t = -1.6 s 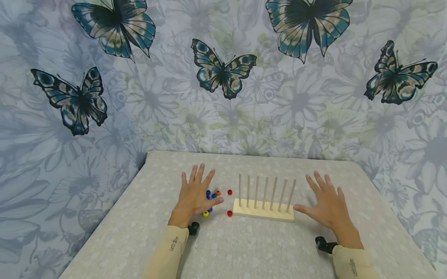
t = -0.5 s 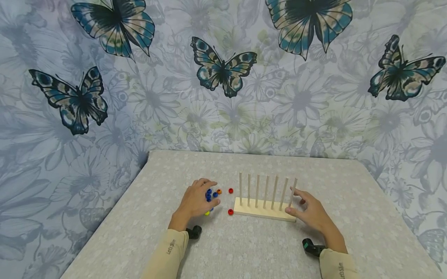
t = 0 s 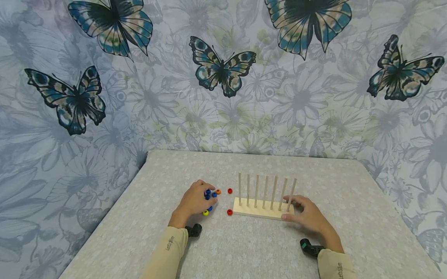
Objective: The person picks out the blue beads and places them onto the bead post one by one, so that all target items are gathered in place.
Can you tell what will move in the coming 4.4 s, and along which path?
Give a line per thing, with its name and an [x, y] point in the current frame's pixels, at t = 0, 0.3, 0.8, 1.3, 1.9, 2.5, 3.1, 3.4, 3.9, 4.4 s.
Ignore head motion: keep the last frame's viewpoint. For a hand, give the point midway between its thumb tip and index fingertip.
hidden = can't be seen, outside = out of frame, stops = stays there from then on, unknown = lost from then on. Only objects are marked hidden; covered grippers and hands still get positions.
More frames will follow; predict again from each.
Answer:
blue bead: [214, 195] [214, 195] [214, 195] [214, 193] [215, 180] [220, 169] [226, 165] [230, 165] [238, 169] [240, 171]
left hand: [211, 194] [211, 195] [210, 196] [211, 194] [211, 181] [216, 170] [222, 166] [226, 165] [234, 170] [236, 171]

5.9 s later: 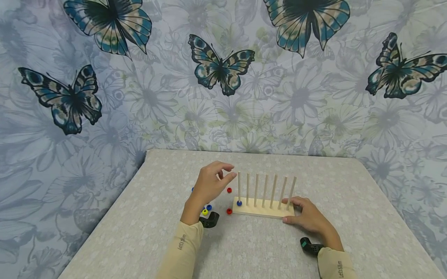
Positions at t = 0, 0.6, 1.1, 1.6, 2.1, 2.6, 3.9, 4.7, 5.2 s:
left hand: [230, 172] [211, 168] [204, 174] [205, 183] [204, 185] [203, 189] [205, 181] [216, 181] [221, 184]

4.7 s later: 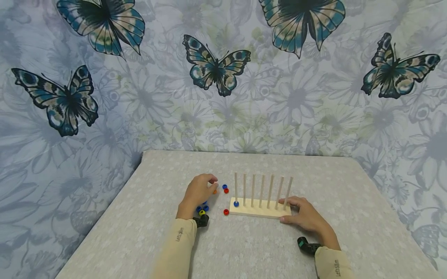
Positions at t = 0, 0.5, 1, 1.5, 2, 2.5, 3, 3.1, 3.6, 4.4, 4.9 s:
blue bead: [225, 187] [225, 187] [225, 185] [224, 184] [222, 175] [222, 167] [226, 163] [227, 162] [232, 166] [236, 172] [236, 173]
left hand: [212, 183] [218, 185] [219, 187] [219, 185] [217, 176] [216, 168] [220, 164] [221, 165] [225, 169] [229, 174] [229, 175]

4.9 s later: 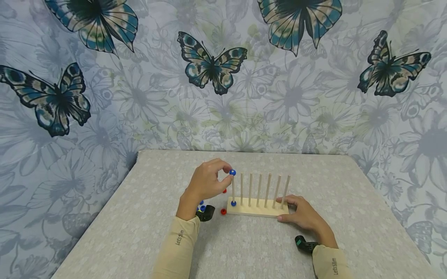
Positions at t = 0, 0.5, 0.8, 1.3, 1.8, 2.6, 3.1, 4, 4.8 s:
blue bead: [233, 172] [234, 201] stops
left hand: [226, 175] [224, 173] [220, 166] [207, 163] [192, 173] [190, 195] [191, 205] [191, 209] [190, 210]

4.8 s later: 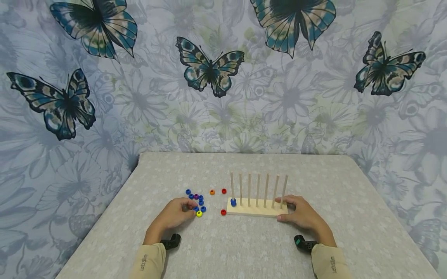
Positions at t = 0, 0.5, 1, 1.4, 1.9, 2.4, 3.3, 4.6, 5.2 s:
blue bead: [196, 209] [195, 206] [193, 195] [198, 174] [208, 166] [218, 164] [231, 170] [232, 173] [233, 199]
left hand: [190, 210] [191, 207] [189, 195] [194, 175] [205, 167] [214, 166] [227, 171] stops

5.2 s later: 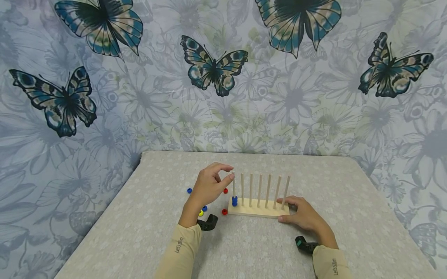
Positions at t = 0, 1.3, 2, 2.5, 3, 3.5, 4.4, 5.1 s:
left hand: [228, 173] [200, 175] [194, 186] [195, 195] [201, 207] stops

